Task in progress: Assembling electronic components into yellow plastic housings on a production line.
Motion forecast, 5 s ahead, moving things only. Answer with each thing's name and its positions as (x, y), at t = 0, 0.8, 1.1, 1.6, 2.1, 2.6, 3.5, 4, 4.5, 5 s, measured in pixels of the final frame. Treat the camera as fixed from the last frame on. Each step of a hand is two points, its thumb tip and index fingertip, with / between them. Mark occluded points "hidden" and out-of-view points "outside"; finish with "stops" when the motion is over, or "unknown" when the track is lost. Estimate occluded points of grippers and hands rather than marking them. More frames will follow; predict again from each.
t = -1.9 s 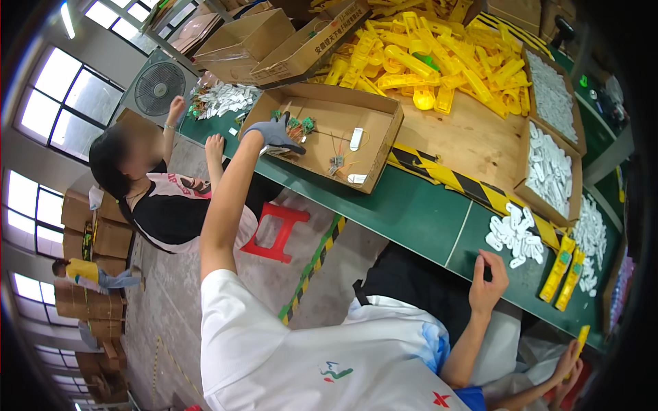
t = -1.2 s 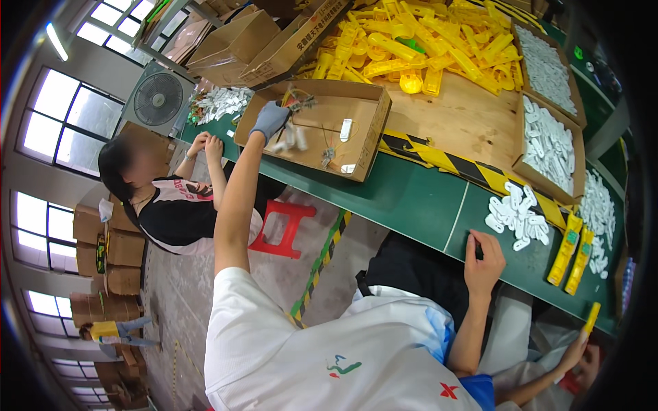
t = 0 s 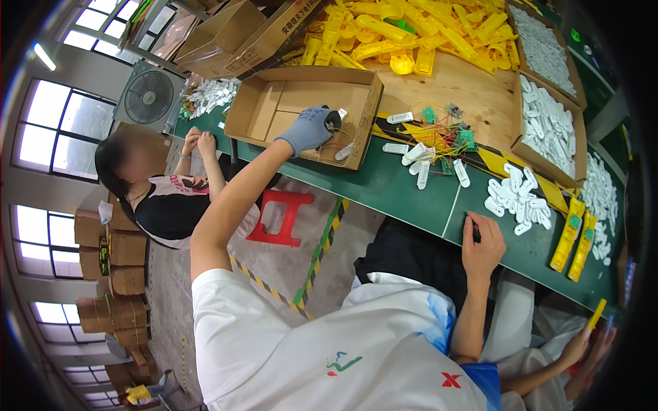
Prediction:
green circuit board with wired white module: (335, 127) (421, 133) (384, 123) (384, 123) (379, 124) (427, 72) (485, 228) (479, 230) (473, 231) (477, 220)
yellow plastic housing: hidden hidden (373, 37) (373, 16) (340, 34) (385, 169) (488, 199) (487, 221) (437, 176) (445, 172)
left hand: (331, 132)/(333, 120) (421, 142)/(420, 131) (391, 52)/(381, 27) (387, 17)/(384, 3) (327, 8)/(353, 20) (378, 151)/(398, 129) (481, 234)/(485, 197) (474, 246)/(490, 209) (456, 195)/(440, 156) (457, 167)/(447, 149)
right hand: (473, 221)/(474, 215) (471, 224)/(472, 219) (462, 176)/(464, 165) (429, 145)/(432, 130) (384, 125)/(390, 115) (446, 79)/(457, 83) (480, 206)/(484, 195) (487, 218)/(489, 201) (470, 211)/(464, 214) (469, 214)/(476, 189)

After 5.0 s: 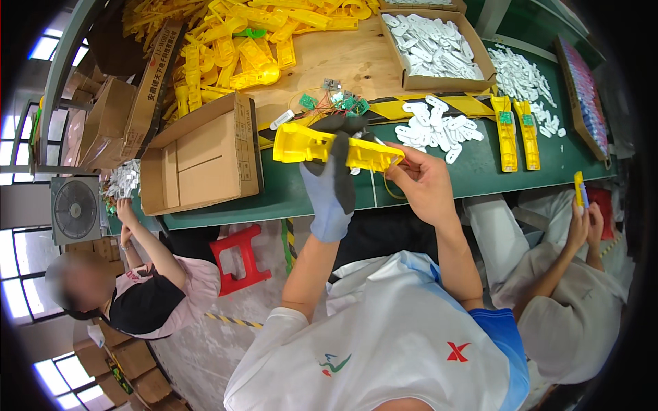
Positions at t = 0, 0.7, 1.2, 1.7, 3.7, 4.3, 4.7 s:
green circuit board with wired white module: (395, 177) (413, 181) (425, 178) (378, 154) (373, 160) (371, 149) (371, 148)
yellow plastic housing: (337, 150) (312, 108) (326, 110) (348, 147) (348, 160) (370, 162) (372, 162)
left hand: (346, 139)/(329, 127) (339, 132)/(304, 113) (337, 138)/(312, 106) (357, 170)/(356, 155) (358, 175)/(356, 166) (360, 159)/(362, 138) (363, 158)/(364, 139)
right hand: (388, 173)/(384, 146) (402, 184)/(412, 184) (423, 154)/(420, 161) (401, 157)/(387, 161) (382, 165)/(380, 158) (388, 152)/(387, 145) (388, 150)/(387, 143)

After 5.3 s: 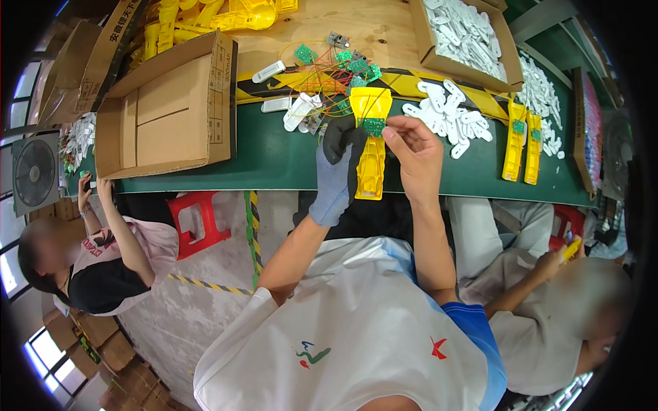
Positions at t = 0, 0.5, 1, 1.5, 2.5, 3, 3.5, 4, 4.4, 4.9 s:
green circuit board with wired white module: (373, 126) (371, 124) (378, 123) (376, 121) (363, 126) (361, 125) (374, 126) (376, 131) (381, 131) (385, 136)
small white plastic piece: hidden hidden hidden hidden hidden hidden (423, 144) (402, 146) (395, 138) (393, 139)
left hand: (361, 133)/(358, 123) (358, 131)/(355, 118) (362, 130)/(361, 115) (360, 131)/(358, 115) (363, 130)/(357, 120) (356, 129)/(352, 121) (370, 123)/(372, 114) (390, 149)/(380, 118) (376, 135)/(376, 117) (383, 142)/(382, 127)
right hand: (385, 132)/(388, 121) (382, 131)/(384, 114) (389, 132)/(389, 113) (389, 126)/(387, 111) (380, 141)/(379, 119) (371, 140)/(372, 125) (425, 150)/(432, 142) (396, 153)/(398, 136) (394, 144)/(403, 119) (389, 154)/(394, 128)

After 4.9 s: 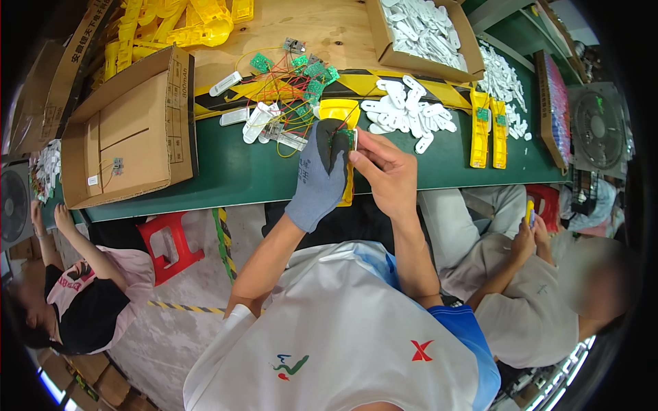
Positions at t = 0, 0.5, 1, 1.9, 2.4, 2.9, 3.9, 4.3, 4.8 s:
green circuit board with wired white module: (347, 138) (347, 141) (362, 135) (511, 127) (515, 131) stops
yellow plastic housing: (340, 152) (340, 154) (357, 145) (510, 135) (513, 144) stops
yellow plastic housing: (197, 35) (197, 35) (197, 35) (197, 27) (226, 36) (353, 276) (263, 165) (277, 139) (275, 110)
green circuit board with wired white module: hidden (317, 118) (317, 118) (317, 118) (329, 123) (397, 193) (368, 192) (372, 179) (369, 159)
left hand: (345, 144)/(343, 129) (339, 149)/(340, 134) (344, 158)/(336, 131) (222, 32)/(216, 4) outside (352, 261)/(346, 226) (299, 169)/(251, 143) (308, 141)/(290, 111) (299, 134)/(256, 104)
right hand: (352, 156)/(355, 129) (355, 155)/(354, 135) (365, 164)/(382, 124) (517, 134)/(522, 132) (332, 129)/(334, 114) (391, 111)/(405, 107) (349, 175)/(346, 165) (345, 169)/(341, 136) (343, 152)/(346, 150)

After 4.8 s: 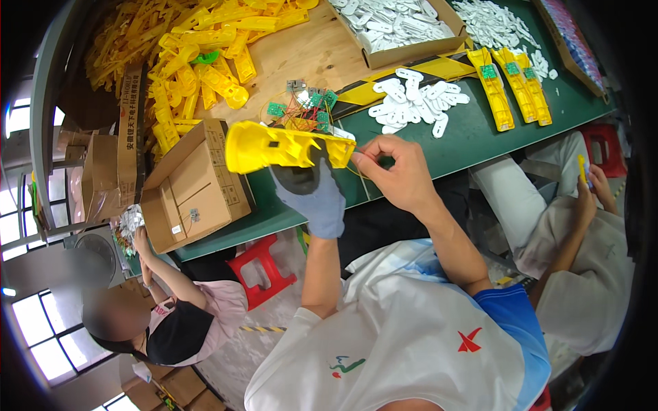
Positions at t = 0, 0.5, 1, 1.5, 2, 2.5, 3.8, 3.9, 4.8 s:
yellow plastic housing: (290, 148) (267, 122) (323, 136) (326, 140) (323, 150) (316, 153) (294, 153) (294, 156) (302, 161)
green circuit board with wired white module: (368, 164) (385, 149) (354, 136) (334, 136) (334, 137) (330, 134) (317, 148) (317, 150) (316, 168)
left hand: (319, 159)/(278, 147) (289, 132)/(249, 118) (353, 155)/(327, 124) (343, 143)/(337, 122) (342, 157)/(337, 144) (320, 147)/(320, 144) (332, 155)/(318, 149) (332, 156)/(318, 150) (325, 179)/(313, 160)
right hand: (360, 163)/(365, 159) (388, 165)/(379, 144) (383, 139)/(378, 121) (379, 118)/(353, 120) (360, 122)/(357, 139) (360, 151)/(355, 145) (345, 159)/(342, 151) (344, 160)/(342, 153) (344, 141)/(352, 136)

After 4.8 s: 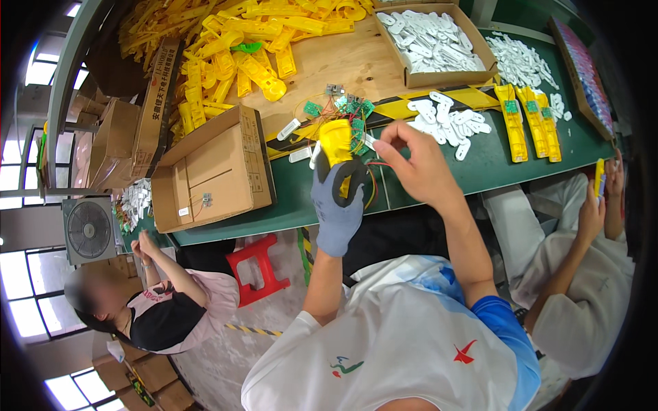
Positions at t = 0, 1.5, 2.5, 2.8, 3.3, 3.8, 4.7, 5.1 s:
yellow plastic housing: (339, 159) (377, 173) (370, 173) (372, 171) (369, 172) (371, 172) (383, 169) (382, 168)
green circuit board with wired white module: (364, 164) (381, 160) (370, 156) (370, 155) (366, 157) (367, 156) (384, 154) (383, 155)
small white plastic piece: hidden hidden hidden hidden hidden (458, 163) (396, 158) (393, 153)
left hand: (353, 182)/(347, 161) (349, 156)/(367, 149) (358, 161)/(363, 152) (359, 158)/(356, 145) (350, 160)/(355, 148) (367, 157)/(361, 139) (384, 165)/(376, 146) (383, 164)/(375, 148)
right hand: (381, 147)/(387, 145) (391, 159)/(389, 156) (380, 161)/(380, 147) (380, 160)/(379, 141) (379, 159)/(376, 142) (461, 196)/(457, 175) (396, 146)/(398, 139) (393, 163)/(393, 146)

